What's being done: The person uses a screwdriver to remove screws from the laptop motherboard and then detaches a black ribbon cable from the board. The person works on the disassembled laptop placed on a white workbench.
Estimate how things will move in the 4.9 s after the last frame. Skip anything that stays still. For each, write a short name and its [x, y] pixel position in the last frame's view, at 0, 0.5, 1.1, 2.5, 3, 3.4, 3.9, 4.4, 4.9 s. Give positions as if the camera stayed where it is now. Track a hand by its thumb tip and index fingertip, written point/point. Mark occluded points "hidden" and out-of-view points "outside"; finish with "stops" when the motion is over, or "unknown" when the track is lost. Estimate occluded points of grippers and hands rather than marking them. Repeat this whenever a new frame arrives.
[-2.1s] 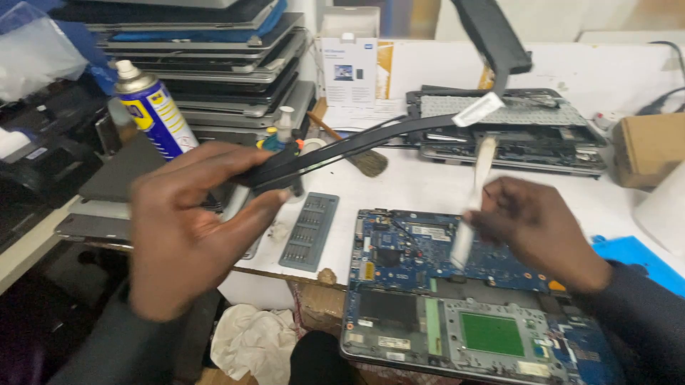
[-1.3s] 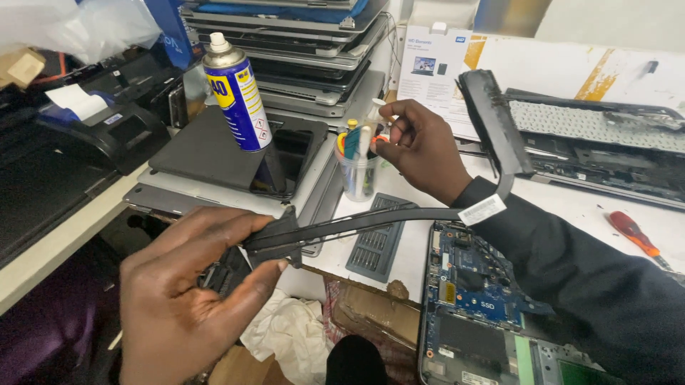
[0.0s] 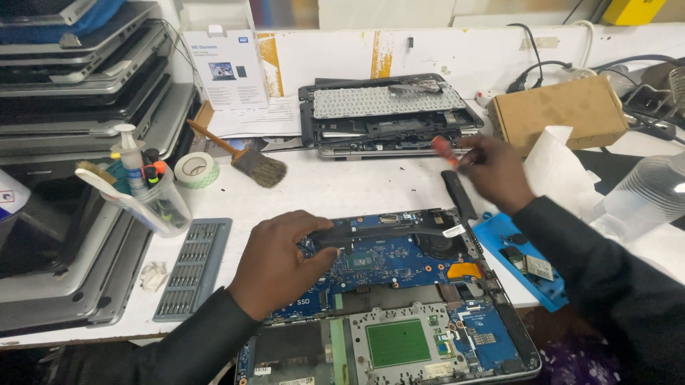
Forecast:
black laptop heatsink with heat pipe: [401, 230] [409, 230] [412, 252] [412, 261] [409, 262] [409, 261] [406, 259] [392, 260] [393, 260]
red and orange screwdriver: [449, 156] [526, 191] [507, 219] [490, 231] [495, 236] [493, 239] [468, 194] [405, 214] [404, 214]
left hand: [329, 248]/[330, 227] [350, 247]/[348, 224] [360, 269]/[354, 245] [341, 278]/[344, 241] stops
right hand: [462, 167]/[460, 144] [490, 200]/[485, 198] [471, 227]/[467, 216] [475, 239]/[471, 229] [465, 246]/[463, 236] [464, 249]/[470, 246] [433, 201]/[440, 208] [369, 218]/[361, 176] [369, 224]/[367, 177]

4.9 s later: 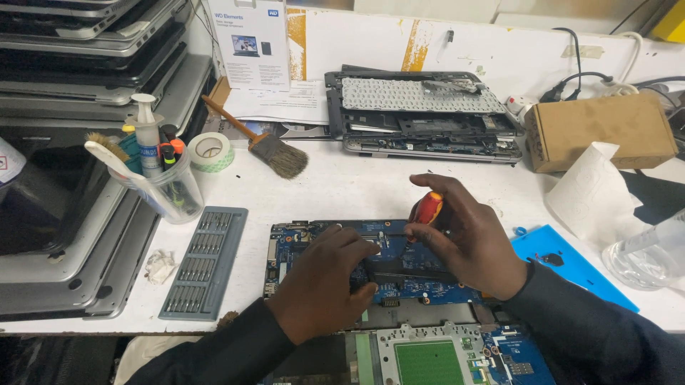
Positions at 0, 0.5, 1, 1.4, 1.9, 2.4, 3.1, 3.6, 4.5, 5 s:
black laptop heatsink with heat pipe: [428, 273] [430, 274] [433, 276] [435, 279] [438, 285] [437, 290] stops
red and orange screwdriver: [422, 217] [418, 226] [419, 233] [423, 228] [427, 232] [419, 239] [423, 241] [419, 238] stops
left hand: [375, 288]/[376, 249] [376, 288]/[377, 250] [373, 286]/[376, 260] [361, 333]/[384, 298] [377, 357]/[384, 284] [376, 356]/[373, 272] [379, 360]/[373, 273] [382, 363]/[375, 273] [378, 349]/[377, 270] [377, 349]/[377, 268]
right hand: [410, 232]/[413, 181] [424, 226]/[430, 201] [430, 224]/[427, 217] [415, 220]/[433, 208] [426, 225]/[439, 211] [426, 231]/[426, 215] [413, 231]/[438, 218] [411, 225]/[437, 214] [425, 225]/[444, 216] [410, 227]/[445, 215]

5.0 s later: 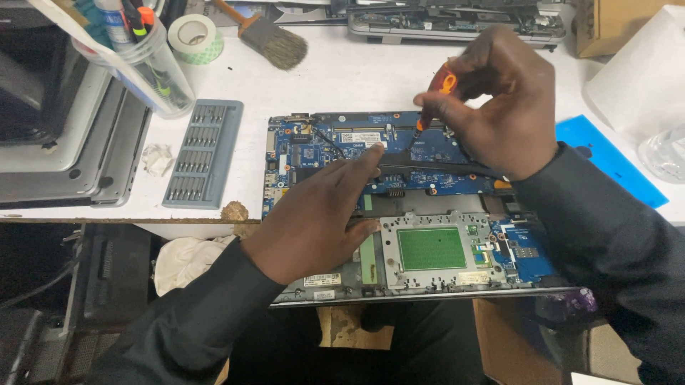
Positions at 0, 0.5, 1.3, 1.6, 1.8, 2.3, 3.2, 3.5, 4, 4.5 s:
red and orange screwdriver: [431, 104] [420, 109] [425, 109] [429, 103] [428, 102] [429, 100] [433, 96] [447, 89] [453, 91] [452, 94]
left hand: [376, 228]/[379, 145] [376, 226]/[378, 145] [376, 229]/[380, 149] [375, 229]/[380, 149] [377, 228]/[382, 150] [379, 225]/[381, 148] [393, 201]/[393, 144] [397, 182]/[404, 147] [393, 175]/[401, 138] [380, 177]/[394, 148]
right hand: [418, 96]/[460, 75] [406, 107]/[420, 78] [410, 108]/[444, 87] [417, 99]/[447, 75] [434, 77]/[443, 73] [406, 111]/[433, 67] [403, 102]/[435, 68] [427, 96]/[456, 60] [432, 99]/[462, 62] [431, 100]/[464, 71]

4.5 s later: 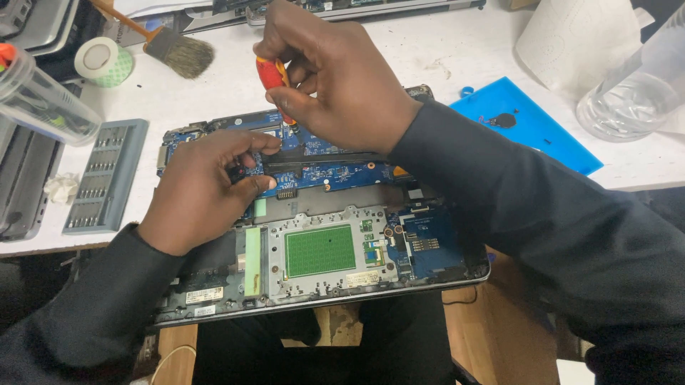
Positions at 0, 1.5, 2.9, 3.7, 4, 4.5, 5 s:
black laptop heatsink with heat pipe: [326, 157] [320, 159] [319, 160] [314, 159] stops
red and orange screwdriver: [277, 88] [272, 101] [254, 102] [230, 104] [249, 97] [248, 92] [250, 92]
left hand: [268, 182]/[276, 149] [267, 179]/[269, 144] [270, 212]/[271, 168] [268, 223]/[268, 170] [268, 220]/[267, 172] [260, 221]/[265, 173] [262, 224]/[268, 174]
right hand: [265, 96]/[268, 61] [259, 111]/[255, 87] [230, 94]/[247, 72] [229, 102]/[223, 87] [255, 93]/[248, 67] [244, 98]/[249, 69] [256, 86]/[257, 68]

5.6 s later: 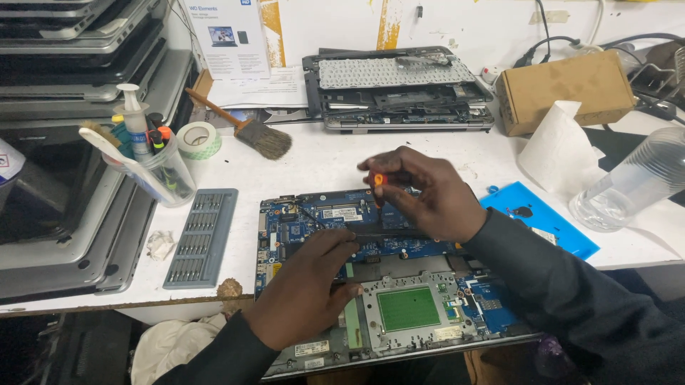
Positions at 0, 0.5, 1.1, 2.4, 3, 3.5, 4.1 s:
black laptop heatsink with heat pipe: [402, 233] [404, 232] [387, 237] [363, 245] [365, 246] [371, 248] [362, 249]
red and orange screwdriver: [378, 189] [385, 187] [371, 209] [342, 235] [346, 234] [357, 218] [344, 229]
left hand: [359, 288]/[360, 244] [359, 290]/[362, 244] [353, 279]/[337, 205] [348, 292]/[340, 222] [339, 297]/[335, 225] [344, 295]/[340, 226] [344, 295]/[341, 228]
right hand: [381, 190]/[370, 171] [375, 188]/[392, 172] [369, 213]/[374, 183] [348, 239]/[334, 234] [343, 233]/[340, 225] [346, 223]/[352, 200] [343, 230]/[337, 211]

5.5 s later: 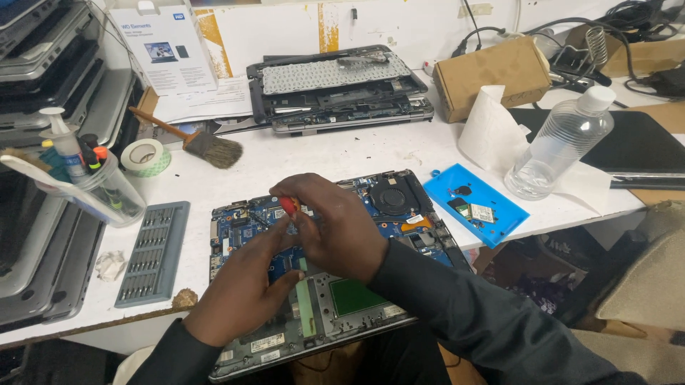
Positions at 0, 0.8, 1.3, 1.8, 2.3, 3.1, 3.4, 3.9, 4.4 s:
red and orange screwdriver: [290, 207] [298, 223] [306, 221] [337, 191] [330, 193] [324, 200] [328, 191] [328, 196] [348, 168]
left hand: [302, 272]/[289, 212] [292, 274]/[285, 216] [303, 250]/[299, 203] [303, 242]/[297, 197] [302, 242]/[297, 196] [309, 248]/[304, 199] [308, 246]/[303, 196] [311, 246]/[302, 195] [312, 244]/[298, 192]
right hand: [293, 209]/[277, 194] [288, 203]/[274, 189] [311, 218]/[295, 216] [339, 179]/[331, 173] [328, 183]/[315, 174] [324, 214]/[304, 202] [324, 204]/[310, 197] [341, 200]/[321, 202] [341, 162]/[322, 152]

